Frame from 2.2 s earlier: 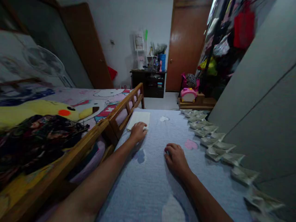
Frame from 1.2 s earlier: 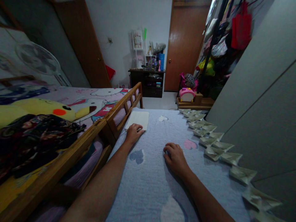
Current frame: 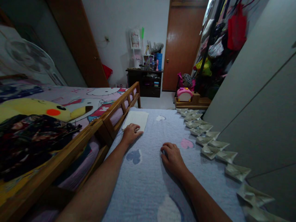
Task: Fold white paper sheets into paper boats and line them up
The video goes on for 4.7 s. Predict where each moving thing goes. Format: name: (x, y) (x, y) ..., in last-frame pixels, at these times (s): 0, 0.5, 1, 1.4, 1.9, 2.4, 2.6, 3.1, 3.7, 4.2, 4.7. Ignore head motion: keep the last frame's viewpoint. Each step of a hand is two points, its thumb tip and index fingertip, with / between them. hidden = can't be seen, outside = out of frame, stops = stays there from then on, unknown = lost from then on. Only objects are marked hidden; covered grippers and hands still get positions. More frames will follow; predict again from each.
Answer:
white paper sheet with printed text: (136, 120) (136, 120) (136, 120) (136, 120) (137, 118) (143, 122) (146, 123) (148, 126) (156, 145) (158, 153) (158, 154)
left hand: (142, 132)/(140, 129) (142, 132)/(140, 130) (141, 131)/(139, 130) (141, 131)/(139, 129) (134, 125)/(136, 125) (140, 129)/(142, 130) (140, 127)/(140, 129) (146, 130)/(148, 133) (146, 164)/(153, 153) (150, 158)/(152, 158) (149, 158)/(149, 144)
right hand: (163, 155)/(160, 152) (163, 154)/(160, 152) (163, 154)/(160, 151) (163, 154)/(160, 151) (163, 155)/(160, 151) (163, 155)/(160, 151) (163, 154)/(160, 151) (166, 150)/(167, 138) (168, 154)/(162, 154) (169, 156)/(163, 155) (168, 155)/(166, 146)

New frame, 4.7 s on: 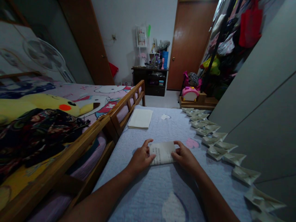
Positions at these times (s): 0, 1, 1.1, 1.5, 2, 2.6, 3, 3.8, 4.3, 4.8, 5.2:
left hand: (154, 156)/(154, 142) (152, 153)/(155, 154) (153, 153)/(155, 153) (155, 156)/(157, 153) (155, 159)/(158, 158) (155, 157)/(158, 153) (155, 157)/(158, 152) (154, 156)/(157, 151) (154, 156)/(157, 151) (154, 158)/(156, 150) (161, 160)/(162, 159)
right hand: (173, 153)/(171, 145) (174, 153)/(174, 154) (174, 153)/(173, 154) (176, 155)/(174, 154) (176, 160)/(174, 158) (175, 158)/(174, 158) stops

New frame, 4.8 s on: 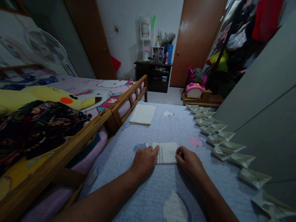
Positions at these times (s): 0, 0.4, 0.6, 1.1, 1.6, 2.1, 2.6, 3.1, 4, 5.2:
white paper sheet with printed text: (166, 153) (166, 153) (166, 153) (166, 152) (167, 153) (167, 153) (168, 152) (168, 151) (168, 148) (165, 146)
left hand: (156, 155)/(158, 147) (163, 158)/(165, 157) (163, 159)/(163, 159) (160, 162)/(165, 153) (155, 163)/(165, 156) (152, 162)/(163, 155) (168, 173)/(168, 159) (166, 158)/(165, 160) (155, 148)/(157, 150) (157, 146)/(159, 147)
right hand: (178, 156)/(176, 156) (178, 156)/(176, 156) (176, 155)/(173, 157) (164, 158)/(167, 155) (175, 160)/(176, 142) (186, 160)/(182, 142) (178, 167)/(169, 154) (175, 159)/(171, 160) (176, 153)/(173, 156) (185, 151)/(181, 144)

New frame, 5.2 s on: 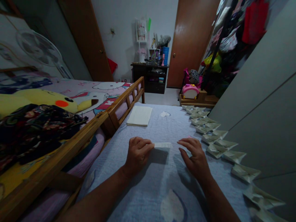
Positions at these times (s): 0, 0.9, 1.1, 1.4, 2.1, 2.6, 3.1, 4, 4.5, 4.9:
white paper sheet with printed text: (161, 146) (163, 152) stops
left hand: (153, 146)/(155, 147) (155, 157)/(157, 161) (152, 162)/(156, 164) (155, 159)/(158, 157) (152, 155)/(155, 144) (153, 155)/(156, 155) (151, 163)/(157, 154) (160, 167)/(159, 154) (160, 167)/(159, 154) (162, 171)/(160, 154)
right hand: (180, 149)/(177, 144) (177, 163)/(168, 157) (176, 160)/(169, 160) (172, 157)/(170, 159) (170, 155)/(170, 155) stops

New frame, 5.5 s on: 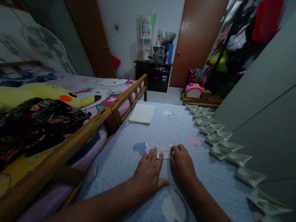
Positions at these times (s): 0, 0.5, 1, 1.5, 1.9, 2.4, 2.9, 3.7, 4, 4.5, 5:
white paper sheet with printed text: (165, 151) (164, 151) (164, 151) (164, 151) (165, 151) (169, 151) (168, 153) (167, 150) (170, 151) (170, 155) (165, 161)
left hand: (170, 183)/(163, 154) (165, 185)/(162, 156) (158, 184)/(157, 160) (157, 182)/(156, 160) (156, 162)/(156, 152) (159, 159)/(164, 160) (162, 160)/(161, 164) (157, 156)/(160, 157) (164, 167)/(166, 159) (161, 155)/(162, 150) (159, 150)/(161, 147)
right hand: (173, 153)/(170, 153) (164, 163)/(161, 161) (166, 168)/(162, 161) (180, 168)/(175, 163) (175, 158)/(176, 143) (182, 159)/(180, 158) (167, 167)/(165, 167) (169, 161)/(170, 167) (169, 161)/(169, 166) (179, 153)/(183, 142) (173, 156)/(175, 144)

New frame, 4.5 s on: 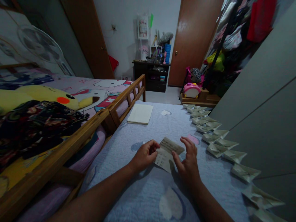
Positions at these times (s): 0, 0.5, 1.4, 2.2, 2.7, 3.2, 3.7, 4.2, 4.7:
white paper sheet with printed text: (167, 154) (162, 160) (164, 160) (164, 161) (163, 161) stops
left hand: (158, 154)/(159, 150) (157, 149)/(159, 147) (161, 162)/(165, 158) (161, 163)/(165, 157) (161, 159)/(164, 159) (160, 158)/(164, 158) (160, 159)/(166, 155) (158, 157)/(165, 150) (160, 158)/(166, 156)
right hand: (175, 151)/(179, 141) (171, 155)/(172, 143) (170, 152)/(169, 154) (168, 157)/(166, 159) (166, 159)/(164, 161) (165, 160)/(163, 163) stops

